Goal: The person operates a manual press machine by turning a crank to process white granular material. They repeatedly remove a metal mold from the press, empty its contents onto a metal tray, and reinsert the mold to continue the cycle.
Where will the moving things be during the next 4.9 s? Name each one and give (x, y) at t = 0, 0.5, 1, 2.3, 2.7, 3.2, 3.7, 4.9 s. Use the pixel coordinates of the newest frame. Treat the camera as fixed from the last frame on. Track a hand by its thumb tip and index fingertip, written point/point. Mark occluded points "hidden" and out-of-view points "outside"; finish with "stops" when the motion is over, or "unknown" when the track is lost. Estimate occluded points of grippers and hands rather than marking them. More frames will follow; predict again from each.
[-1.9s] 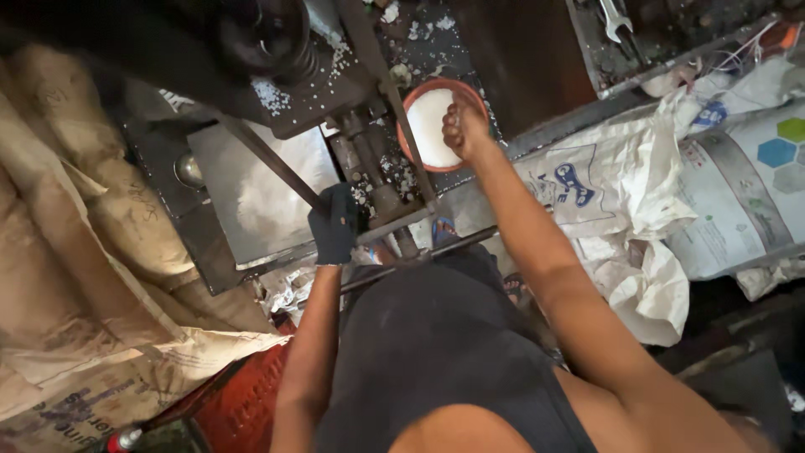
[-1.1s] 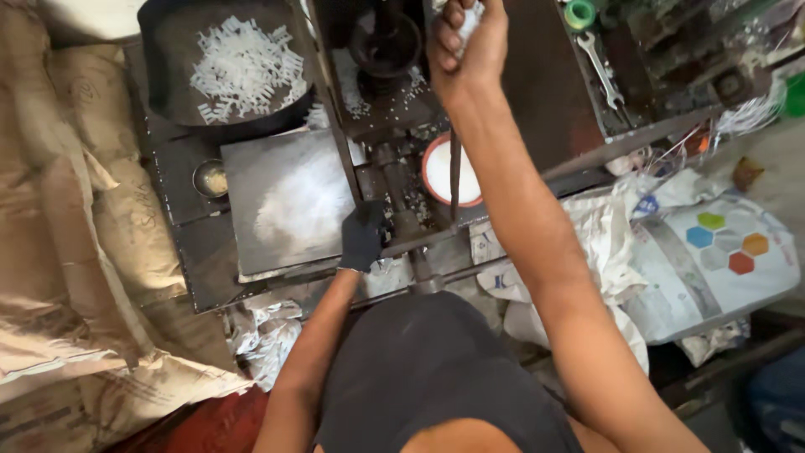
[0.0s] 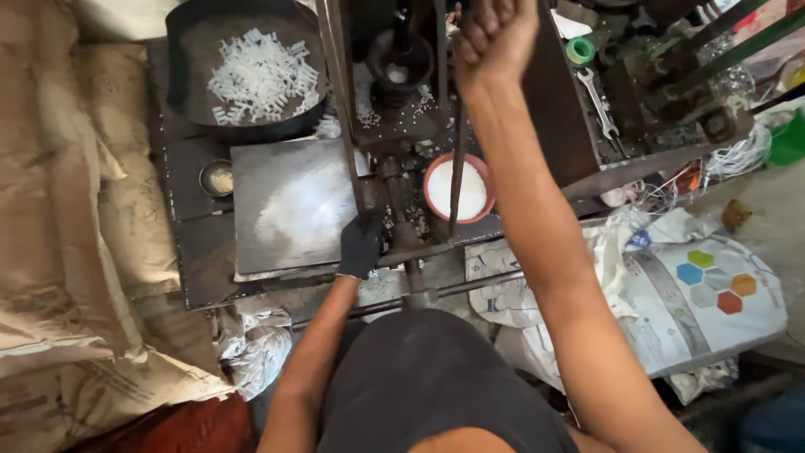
metal crank handle bar: (421, 298) (421, 298) (412, 300) (408, 317) (403, 314) (418, 306) stops
left hand: (380, 217)/(382, 220) (370, 209)/(372, 212) (346, 305)/(337, 292) (332, 292)/(342, 289) (263, 250)/(272, 251) (350, 192)/(340, 176) (348, 185)/(334, 172) (301, 229)/(270, 214)
right hand: outside/(506, 28) (477, 184)/(469, 176) (548, 239)/(540, 241) (278, 334)/(278, 332) (292, 305)/(300, 309) (406, 169)/(402, 169) (396, 175)/(396, 176) (390, 163)/(390, 166)

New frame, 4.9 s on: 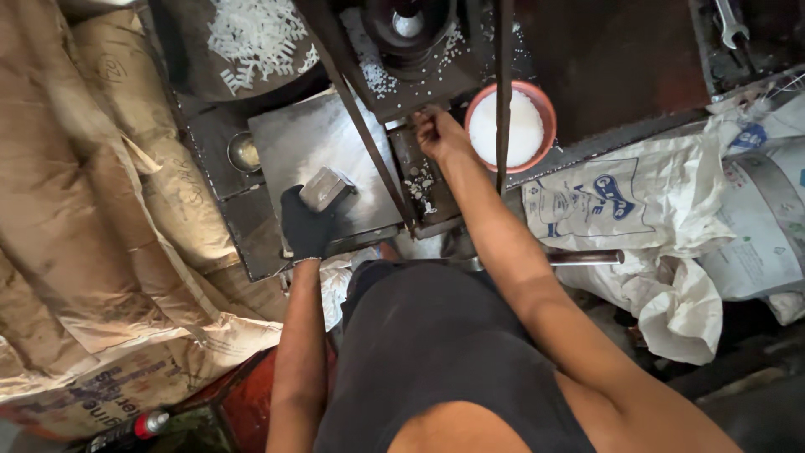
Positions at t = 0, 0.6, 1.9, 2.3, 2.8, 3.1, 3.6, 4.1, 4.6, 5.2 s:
metal mold block with pins: (320, 186) (314, 188) (309, 190) (309, 190) (309, 190) (311, 197) (315, 208) (327, 219) (354, 203) (311, 203)
flat metal mold half: (331, 195) (325, 196) (335, 211) (350, 191) hidden hidden hidden hidden hidden hidden
left hand: (337, 202)/(302, 191) (323, 210)/(295, 188) (316, 263)/(311, 244) (358, 205)/(349, 189) (384, 137)/(378, 121) (357, 135)/(354, 127) (339, 228)/(301, 187) (328, 206)/(333, 180) (360, 220)/(351, 178) (300, 191)/(291, 170)
right hand: (424, 106)/(424, 110) (477, 105)/(470, 106) (325, 231)/(343, 181) (382, 221)/(382, 211) (439, 183)/(444, 180) (438, 184)/(442, 181) (446, 187)/(452, 182) (445, 188)/(450, 187) (442, 186)/(448, 187) (352, 229)/(354, 225)

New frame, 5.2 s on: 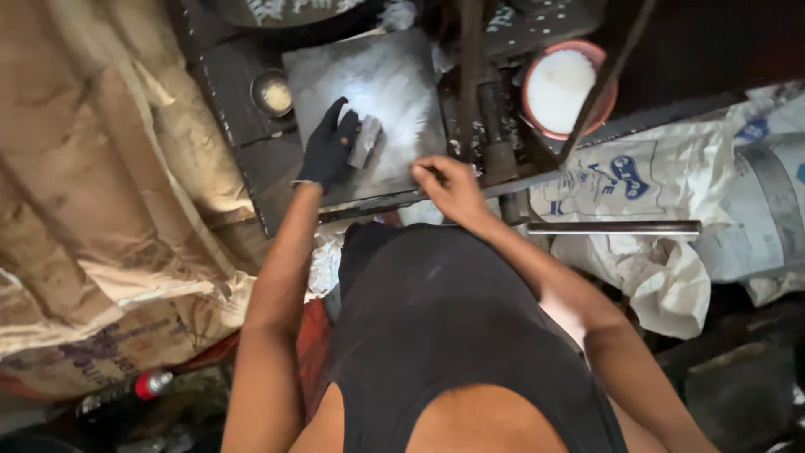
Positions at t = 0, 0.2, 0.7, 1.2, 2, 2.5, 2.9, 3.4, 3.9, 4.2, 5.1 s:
metal mold block with pins: (362, 142) (363, 141) (362, 140) (351, 141) (350, 143) (353, 137) (353, 137) (353, 137) (355, 133) (358, 129) (441, 52)
flat metal mold half: hidden hidden hidden hidden hidden hidden hidden (396, 142) (382, 146) (373, 138) (446, 65)
left hand: (356, 126)/(344, 103) (342, 113)/(345, 113) (336, 111)/(341, 112) (319, 166)/(309, 147) (362, 155)/(342, 143) (421, 168)/(414, 154) (439, 77)/(431, 67) (399, 163)/(386, 148) (348, 147)/(339, 131) (376, 156)/(344, 126) (437, 80)/(422, 60)
right hand: (418, 171)/(416, 168) (371, 149)/(375, 154) (387, 157)/(385, 163) (403, 148)/(399, 153) (363, 122)/(348, 114) (492, 144)/(495, 146) (504, 126)/(509, 127) (440, 168)/(438, 155) (373, 152)/(396, 126) (409, 165)/(407, 156) (503, 133)/(507, 137)

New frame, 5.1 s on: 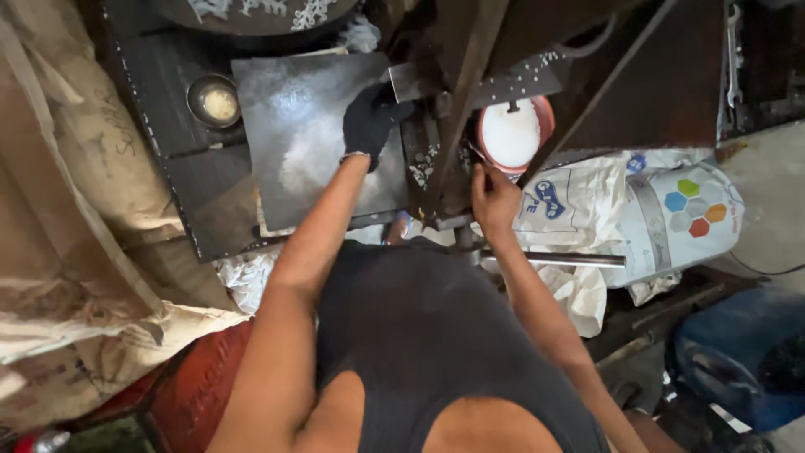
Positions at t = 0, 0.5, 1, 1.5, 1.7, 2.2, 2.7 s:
metal crank handle bar: (475, 254) (475, 254) (475, 254) (450, 244) (448, 250) (444, 240) (460, 245)
left hand: (408, 106)/(389, 82) (431, 96)/(417, 73) (354, 151)/(359, 146) (366, 209)/(371, 204) (376, 257)/(385, 253) (375, 283)/(368, 278) (394, 228)/(390, 201)
right hand: (478, 166)/(481, 169) (478, 162)/(480, 171) (519, 240)/(524, 239) (471, 220)/(460, 221) (524, 233)/(503, 223) (601, 186)/(568, 187) (628, 171)/(588, 183)

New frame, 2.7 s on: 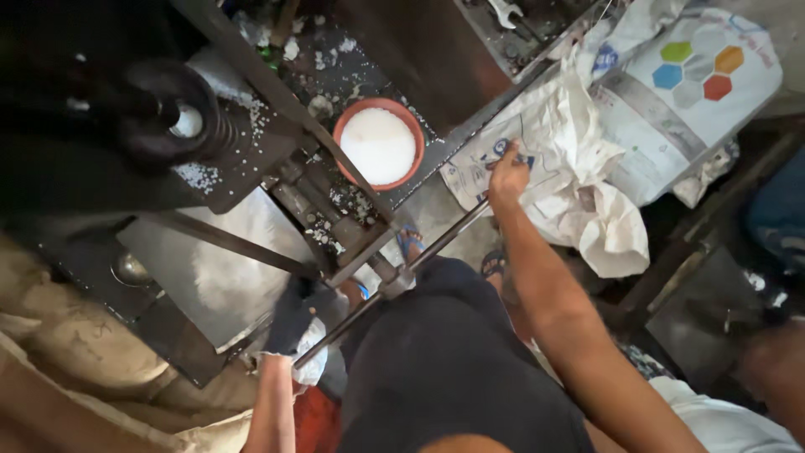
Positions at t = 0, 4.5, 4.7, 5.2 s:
metal crank handle bar: (399, 281) (412, 264) (421, 265) (428, 269)
left hand: (321, 297)/(311, 274) (349, 327)/(339, 331) (354, 338)/(343, 338) (361, 313)/(356, 310)

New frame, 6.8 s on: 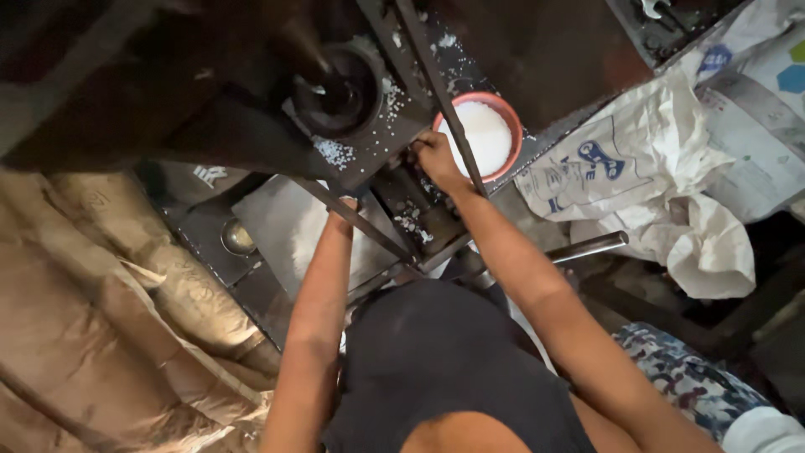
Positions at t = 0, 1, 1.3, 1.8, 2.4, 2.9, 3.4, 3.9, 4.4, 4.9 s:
metal mold block with pins: hidden (282, 240) (282, 240) (282, 240) (282, 240) (281, 255) (310, 258) (323, 243) (316, 252) (277, 255)
flat metal mold half: hidden (309, 251) (315, 242) (331, 233) hidden hidden hidden hidden hidden hidden
left hand: (362, 173)/(348, 161) (292, 283)/(290, 278) (302, 294)/(301, 286) (341, 243)/(327, 230) (356, 169)/(350, 158) (313, 272)/(275, 231) (296, 236)/(312, 230) (340, 252)/(320, 212) (325, 273)/(307, 224) (260, 231)/(268, 226)
right hand: (413, 145)/(405, 146) (318, 274)/(323, 228) (310, 262)/(318, 211) (352, 258)/(350, 246) (412, 207)/(415, 202) (413, 216)/(415, 211) (416, 216)/(420, 211) (418, 214)/(422, 211) (412, 227)/(414, 220) (302, 256)/(310, 253)

